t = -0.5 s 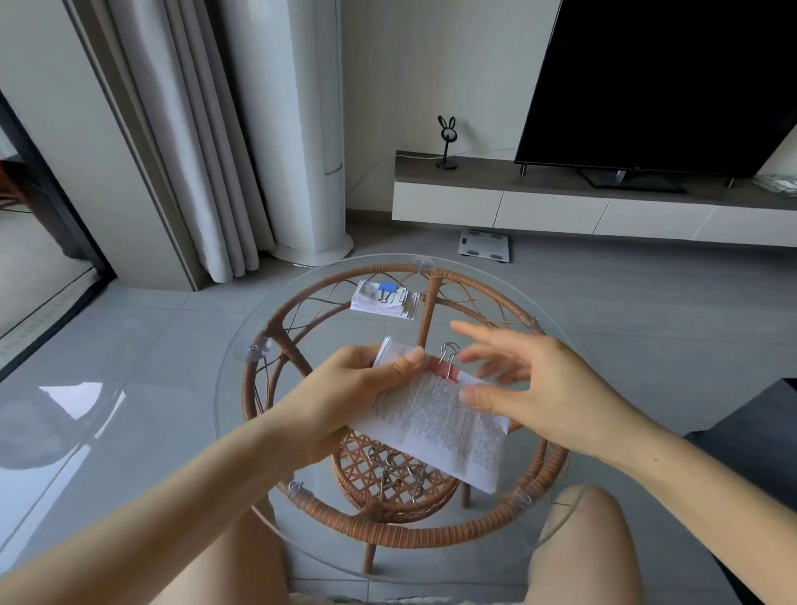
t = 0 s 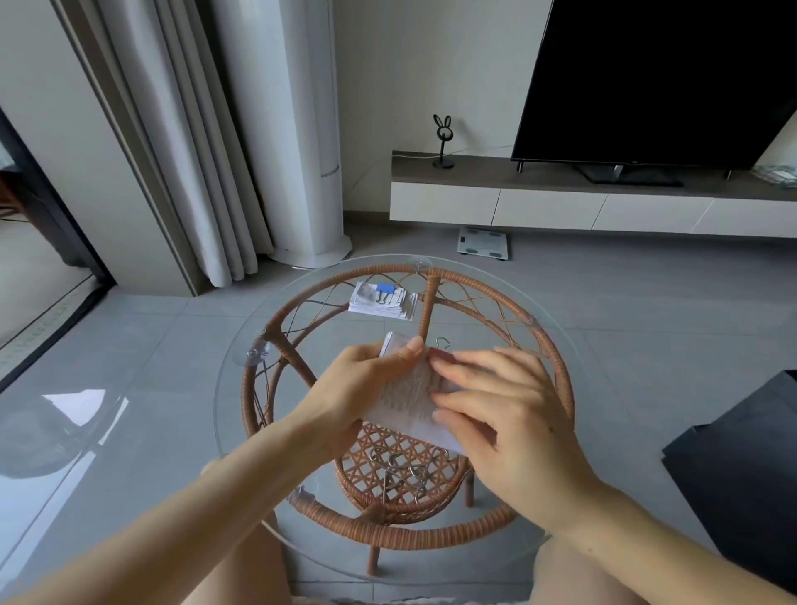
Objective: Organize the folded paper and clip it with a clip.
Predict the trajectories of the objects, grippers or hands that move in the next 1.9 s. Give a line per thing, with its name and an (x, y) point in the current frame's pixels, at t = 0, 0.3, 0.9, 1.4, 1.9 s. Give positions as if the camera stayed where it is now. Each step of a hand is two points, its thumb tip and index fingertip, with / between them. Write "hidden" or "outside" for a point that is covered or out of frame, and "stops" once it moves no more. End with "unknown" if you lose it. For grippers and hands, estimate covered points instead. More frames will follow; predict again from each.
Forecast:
folded paper stack with pink binder clip: (415, 402) (437, 419) (459, 326) (447, 304) (452, 293)
folded paper stack with blue binder clip: (381, 301) (381, 301) (381, 301) (390, 289) (393, 284)
left hand: (429, 342)/(438, 369) (432, 346)/(450, 376) (366, 300)/(363, 302) (401, 305)/(403, 289) (397, 301)/(403, 283)
right hand: (438, 400)/(428, 390) (426, 391)/(424, 359) (459, 315)/(460, 317) (453, 298)/(444, 288) (472, 309)/(445, 295)

